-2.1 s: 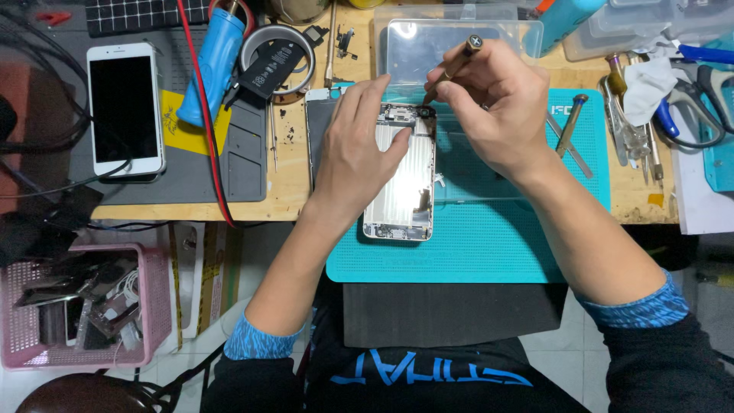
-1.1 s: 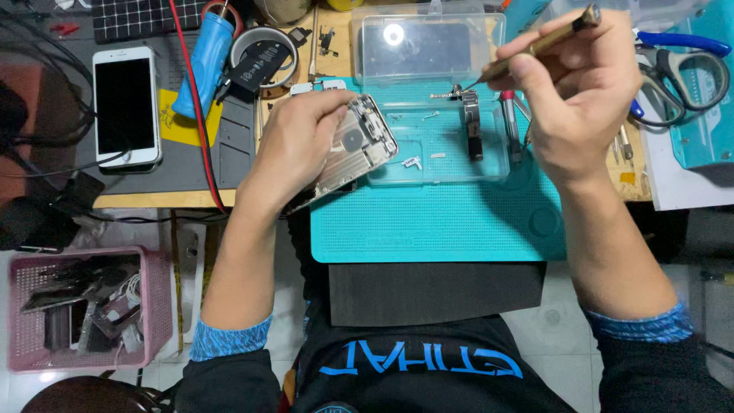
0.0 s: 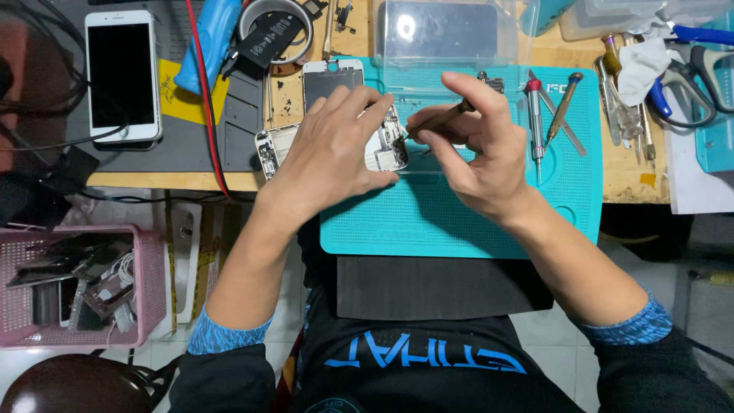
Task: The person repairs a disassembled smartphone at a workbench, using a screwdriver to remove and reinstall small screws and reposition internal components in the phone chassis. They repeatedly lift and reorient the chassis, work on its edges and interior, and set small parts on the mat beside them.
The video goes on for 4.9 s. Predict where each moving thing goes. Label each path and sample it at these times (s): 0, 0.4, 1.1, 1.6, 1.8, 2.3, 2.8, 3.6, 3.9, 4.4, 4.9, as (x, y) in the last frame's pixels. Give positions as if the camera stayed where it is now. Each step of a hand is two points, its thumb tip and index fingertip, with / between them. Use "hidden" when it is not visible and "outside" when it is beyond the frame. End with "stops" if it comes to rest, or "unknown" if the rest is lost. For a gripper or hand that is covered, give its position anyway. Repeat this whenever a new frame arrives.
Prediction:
brass precision screwdriver: (442, 119) (440, 119) (443, 114) (444, 117) (441, 122) (435, 121) (427, 121) (419, 111) (416, 111) (417, 101) (409, 103)
left hand: (388, 181)/(389, 96) (388, 182)/(391, 98) (377, 185)/(392, 146) (377, 185)/(398, 152) (376, 184)/(397, 153) (375, 183)/(395, 151) (377, 182)/(386, 157) (381, 179)/(386, 153) (379, 179)/(384, 154) (382, 174)/(385, 150) (381, 176)/(389, 151)
right hand: (426, 133)/(449, 77) (424, 133)/(443, 82) (428, 128)/(449, 71) (428, 133)/(453, 76) (423, 135)/(442, 86) (421, 132)/(438, 84) (410, 132)/(419, 88) (403, 124)/(413, 70) (404, 129)/(400, 71) (403, 124)/(409, 58) (404, 127)/(391, 62)

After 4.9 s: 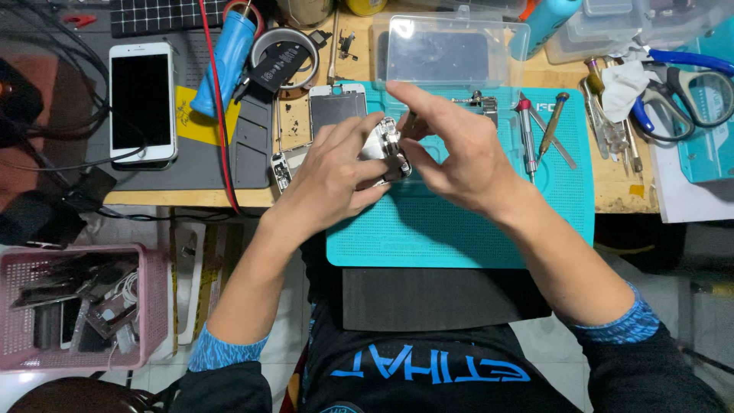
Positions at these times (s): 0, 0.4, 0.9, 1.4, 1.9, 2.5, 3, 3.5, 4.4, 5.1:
opened silver phone chassis: (342, 164) (341, 160) (345, 157) (347, 155) (352, 151) (353, 149) (348, 148) (340, 144) (337, 141) (337, 139)
brass precision screwdriver: (409, 123) (423, 122) (433, 123) (434, 121) (439, 115) (445, 112) (461, 110) (557, 79) (497, 88) (527, 99)
left hand: (384, 191)/(390, 168) (385, 188)/(393, 163) (388, 188)/(400, 159) (390, 183)/(396, 157) (397, 180)/(399, 156) (399, 177)/(407, 150) (399, 172)/(413, 142) (384, 172)/(403, 137) (381, 173)/(397, 136) (382, 172)/(398, 133)
right hand: (405, 145)/(393, 86) (410, 140)/(416, 76) (421, 141)/(432, 79) (413, 145)/(441, 79) (416, 136)/(446, 66) (426, 132)/(452, 67) (437, 129)/(483, 59) (534, 98)/(581, 32) (499, 92)/(497, 83) (508, 116)/(511, 104)

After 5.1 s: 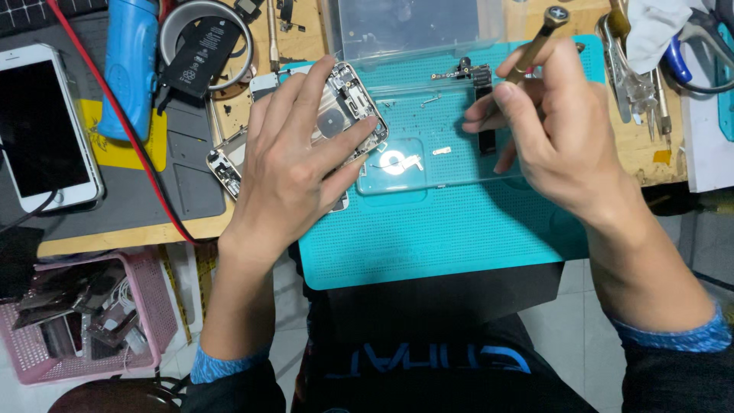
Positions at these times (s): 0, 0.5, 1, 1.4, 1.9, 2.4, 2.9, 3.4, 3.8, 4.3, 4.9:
opened silver phone chassis: (299, 137) (280, 134) (270, 133) (275, 131) (273, 135) (301, 142) (293, 145) (301, 146) (332, 157) stops
brass precision screwdriver: (528, 60) (513, 40) (450, 55) (434, 64) (438, 66) (522, 74) (523, 69) (544, 69) (553, 62) (457, 103) (456, 109)
left hand: (359, 166)/(371, 121) (342, 155)/(348, 111) (337, 150)/(337, 112) (341, 154)/(346, 110) (340, 151)/(343, 109) (363, 168)/(374, 123) (359, 165)/(368, 123) (360, 173)/(373, 130) (390, 183)/(399, 140) (405, 175)/(394, 143) (396, 164)/(393, 145)
right hand: (504, 84)/(508, 67) (485, 64)/(486, 57) (431, 64)/(434, 52) (418, 78)/(422, 66) (420, 79)/(425, 62) (515, 91)/(528, 55) (520, 84)/(530, 50) (532, 80)/(549, 57) (536, 71)/(556, 49) (450, 118)/(458, 89) (447, 124)/(456, 97)

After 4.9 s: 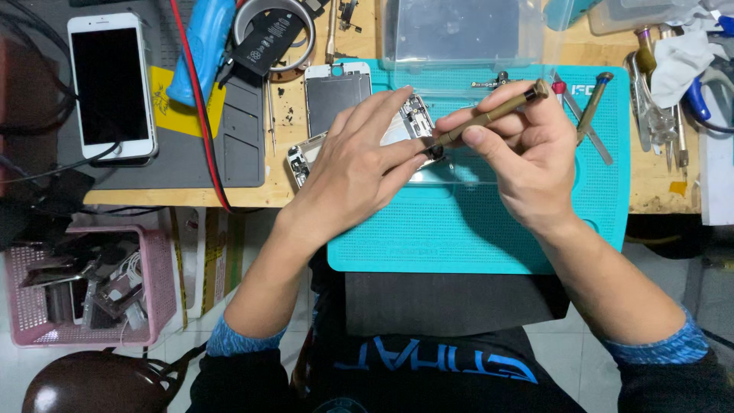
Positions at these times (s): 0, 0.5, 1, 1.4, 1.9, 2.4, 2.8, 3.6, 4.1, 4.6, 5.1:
brass precision screwdriver: (486, 118) (482, 120) (514, 106) (481, 104) (475, 132) (469, 136) (474, 136) (471, 151) (471, 150) (471, 138) (470, 138)
left hand: (422, 164)/(422, 146) (421, 165)/(422, 145) (421, 181)/(425, 143) (414, 188)/(428, 146) (409, 191)/(426, 162) (411, 191)/(427, 161) (409, 190)/(427, 160) (411, 189)/(419, 164) (410, 190)/(421, 163) (411, 191)/(427, 159) (409, 189)/(428, 159)
right hand: (475, 131)/(488, 108) (471, 133)/(484, 110) (501, 120)/(520, 93) (470, 112)/(507, 60) (460, 139)/(485, 89) (456, 145)/(475, 99) (462, 146)/(484, 99) (455, 163)/(485, 119) (455, 163)/(486, 119) (462, 150)/(481, 104) (461, 148)/(479, 101)

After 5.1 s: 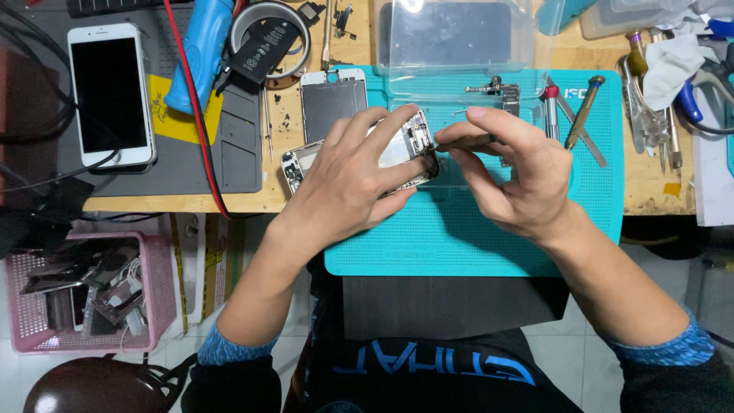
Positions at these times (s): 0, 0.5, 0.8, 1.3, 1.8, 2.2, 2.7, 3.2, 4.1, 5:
opened silver phone chassis: (361, 161) (362, 160) (361, 159) (361, 159) (361, 159) (359, 159) (358, 157) (359, 157) (349, 126) (420, 151)
brass precision screwdriver: (466, 142) (460, 143) (454, 143) (450, 143) (445, 138) (449, 133) (441, 136) (513, 109) (501, 88) (513, 77)
left hand: (407, 193)/(425, 163) (408, 195)/(416, 170) (406, 196)/(417, 167) (405, 193)/(421, 167) (408, 192)/(413, 166) (405, 192)/(411, 167) (405, 192)/(416, 163) (401, 191)/(424, 154) (403, 148)/(413, 112) (433, 102)/(436, 74)
right hand: (456, 152)/(473, 106) (449, 151)/(454, 110) (455, 152)/(454, 116) (452, 158)/(453, 114) (444, 155)/(453, 112) (444, 138)/(437, 105) (443, 145)/(432, 108) (496, 118)/(557, 55) (485, 87)/(475, 84) (479, 77)/(479, 81)

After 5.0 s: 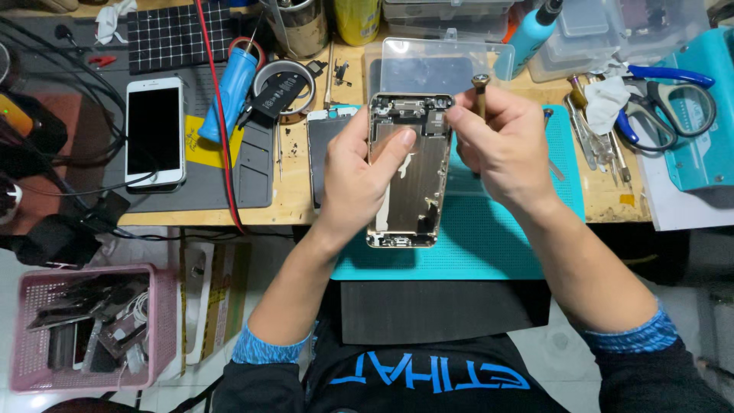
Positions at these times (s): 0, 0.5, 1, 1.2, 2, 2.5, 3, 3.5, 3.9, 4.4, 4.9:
opened silver phone chassis: (408, 171) (419, 185) (417, 187) (414, 185) (365, 181) (375, 218) (378, 219) (380, 226) (379, 227) (368, 196) (393, 177)
brass precision screwdriver: (481, 109) (476, 121) (474, 120) (480, 115) (478, 122) (460, 163) (455, 162) (456, 165) (456, 166) (488, 126) (456, 148)
left hand: (415, 127)/(417, 107) (421, 155)/(415, 148) (418, 154)/(416, 145) (413, 153)/(412, 142) (339, 132)/(382, 83) (382, 188)/(408, 127) (390, 192)/(415, 127) (398, 199)/(417, 133) (399, 200)/(410, 131) (356, 152)/(387, 108) (381, 131)/(381, 100)
right hand: (453, 110)/(454, 114) (446, 127)/(451, 127) (445, 126)/(444, 128) (454, 122)/(444, 122) (483, 132)/(480, 116) (441, 161)/(435, 144) (442, 163)/(436, 146) (440, 171)/(442, 152) (434, 171)/(440, 154) (482, 132)/(483, 119) (428, 157)/(437, 166)

